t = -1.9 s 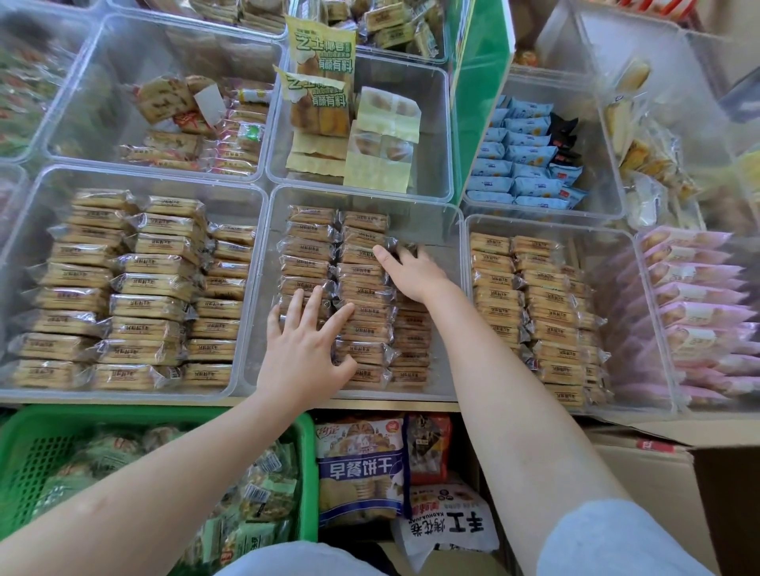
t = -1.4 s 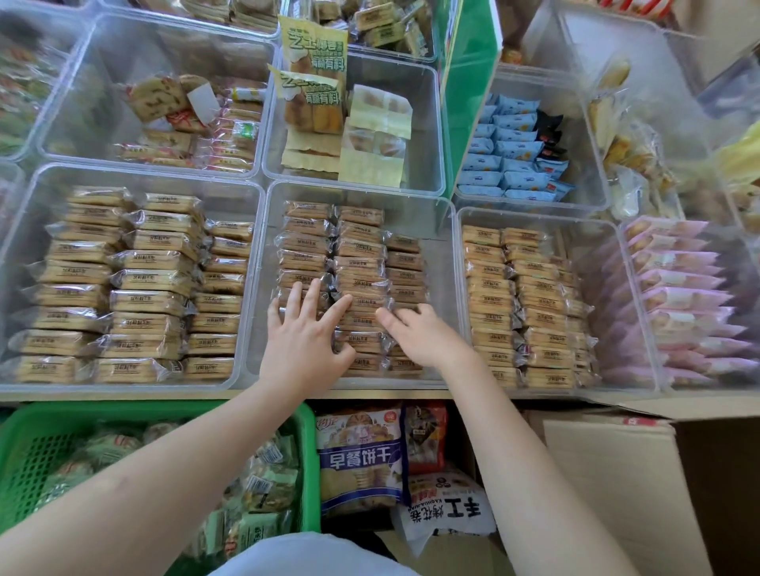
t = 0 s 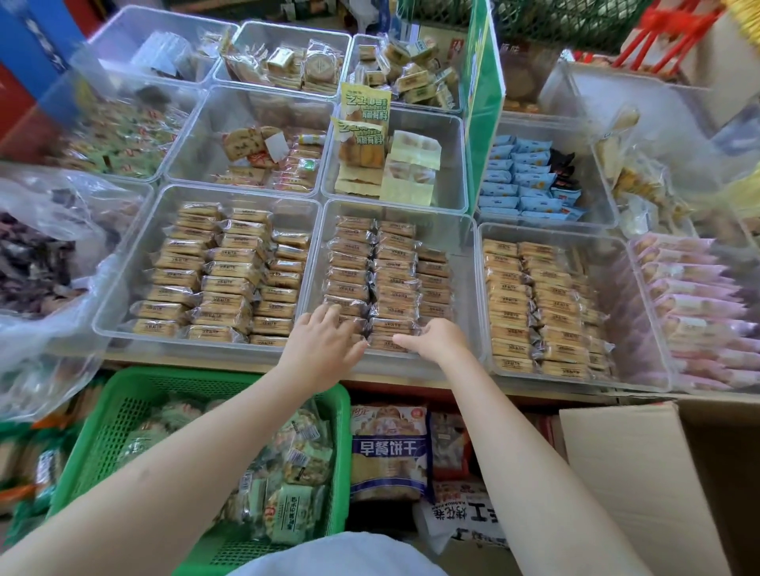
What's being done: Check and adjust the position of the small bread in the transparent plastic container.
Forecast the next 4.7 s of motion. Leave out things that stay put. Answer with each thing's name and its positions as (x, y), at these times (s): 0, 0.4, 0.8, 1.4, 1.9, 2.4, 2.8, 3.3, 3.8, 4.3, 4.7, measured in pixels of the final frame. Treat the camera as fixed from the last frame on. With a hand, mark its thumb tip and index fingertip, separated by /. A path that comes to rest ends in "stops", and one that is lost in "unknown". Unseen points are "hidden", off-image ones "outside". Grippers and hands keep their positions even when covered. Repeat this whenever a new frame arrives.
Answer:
left hand: (366, 340)/(351, 323) (367, 346)/(347, 346) (358, 343)/(364, 341) (519, 332)/(515, 309) (529, 331)/(528, 297) (534, 303)/(511, 268) (501, 289)/(488, 256) (501, 288)/(486, 267) (500, 286)/(489, 266) (492, 294)/(467, 261) (551, 298)/(542, 264)
right hand: (394, 334)/(423, 341) (414, 337)/(427, 338) (459, 346)/(449, 353) (582, 313)/(581, 315) (552, 322)/(561, 314) (564, 291)/(580, 305) (527, 265)/(523, 270) (532, 274)/(529, 276) (533, 279)/(541, 289) (546, 301)/(540, 313) (586, 273)/(578, 284)

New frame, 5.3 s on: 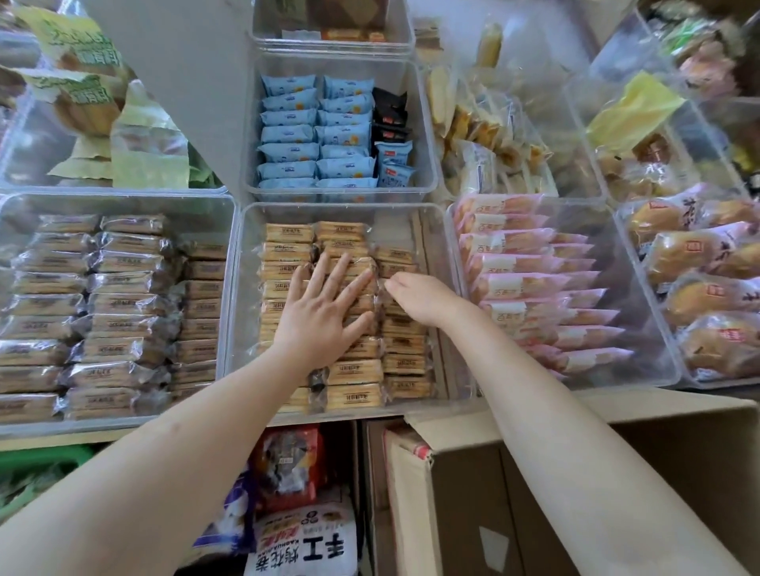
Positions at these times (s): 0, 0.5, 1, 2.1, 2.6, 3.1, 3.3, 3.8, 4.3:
left hand: (371, 309)/(365, 265) (330, 342)/(311, 294) (317, 349)/(303, 316) (317, 360)/(304, 341) (314, 359)/(303, 348) (313, 359)/(303, 349) (313, 359)/(302, 351) stops
right hand: (389, 279)/(384, 286) (416, 319)/(401, 309) (388, 373)/(391, 331) (368, 348)/(383, 351) (366, 329)/(376, 331) (371, 337)/(376, 337) (374, 338)/(380, 341) (363, 319)/(382, 319) (380, 264)/(387, 278)

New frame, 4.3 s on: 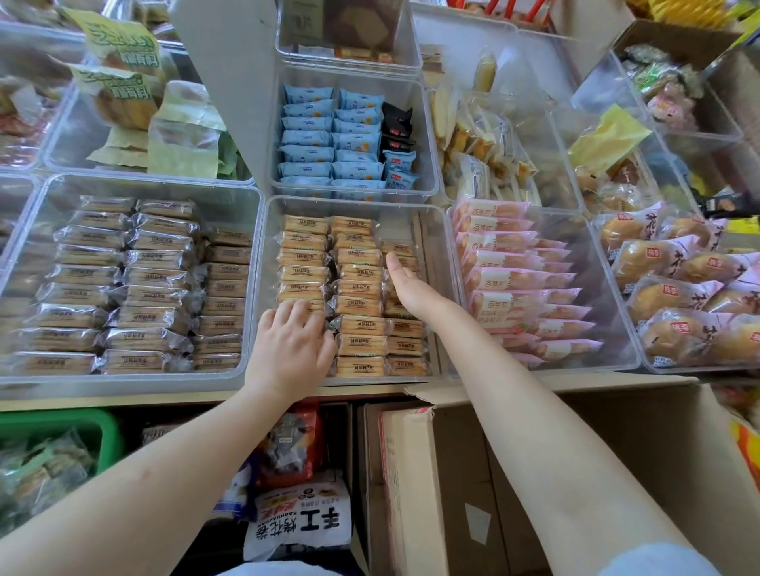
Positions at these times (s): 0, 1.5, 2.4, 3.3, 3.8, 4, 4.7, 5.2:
right hand: (390, 252)/(392, 268) (371, 284)/(386, 279) (372, 253)/(395, 244) (364, 243)/(380, 232) (367, 280)/(386, 266) (369, 293)/(396, 276) (375, 274)/(404, 259) (394, 267)/(414, 267)

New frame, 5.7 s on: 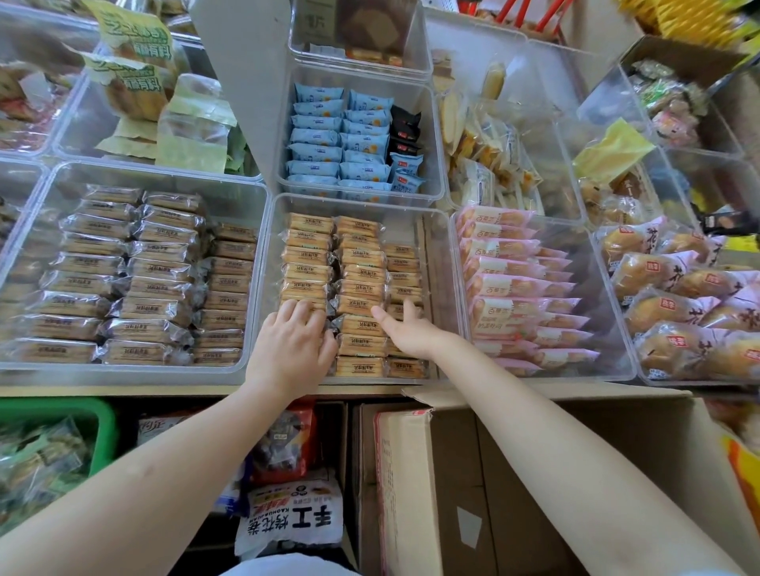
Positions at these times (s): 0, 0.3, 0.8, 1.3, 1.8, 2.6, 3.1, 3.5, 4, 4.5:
right hand: (372, 306)/(408, 298) (381, 294)/(412, 268) (375, 307)/(406, 291) (379, 303)/(413, 297) (376, 302)/(412, 294) (387, 299)/(407, 305) (368, 343)/(403, 343) (366, 299)/(390, 287) (371, 296)/(401, 291) (373, 279)/(383, 283)

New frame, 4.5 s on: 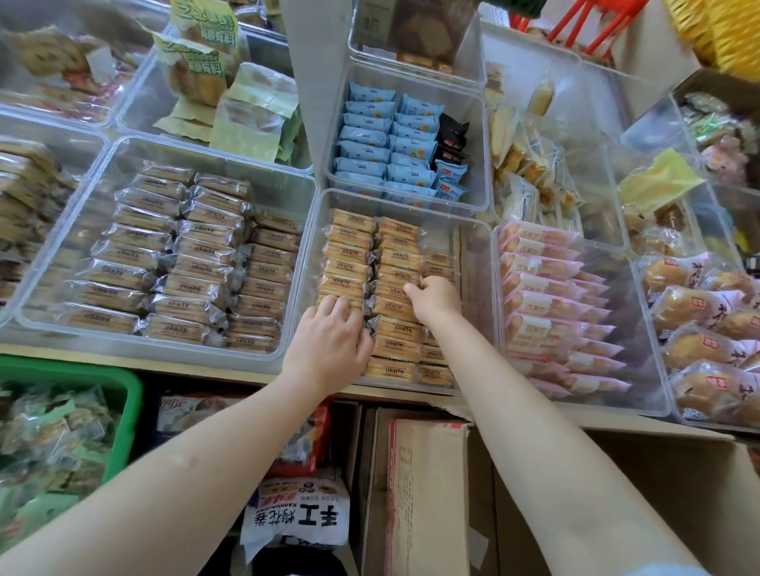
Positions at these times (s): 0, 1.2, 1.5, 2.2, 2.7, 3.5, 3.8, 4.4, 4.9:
left hand: (365, 327)/(350, 330) (343, 292)/(323, 239) (342, 294)/(326, 242) (344, 296)/(328, 247) (344, 296)/(328, 249) (343, 297)/(327, 253) stops
right hand: (409, 284)/(417, 289) (410, 267)/(440, 256) (376, 248)/(392, 222) (360, 248)/(374, 219) (371, 245)/(389, 222) (358, 244)/(389, 224) (349, 244)/(377, 220) (385, 240)/(394, 223) (364, 241)/(380, 226)

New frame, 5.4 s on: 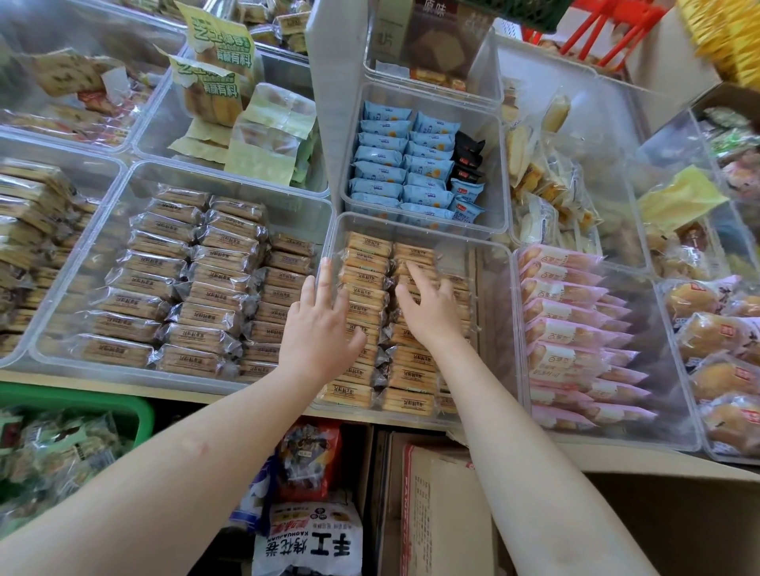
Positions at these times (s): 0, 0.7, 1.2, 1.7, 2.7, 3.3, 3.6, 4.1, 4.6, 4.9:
right hand: (400, 282)/(409, 262) (395, 270)/(448, 262) (386, 268)/(452, 258) (399, 268)/(453, 257) (400, 243)/(440, 253) (394, 239)/(444, 252) (404, 240)/(446, 252) (396, 245)/(440, 253) (403, 261)/(457, 258) (408, 271)/(445, 269)

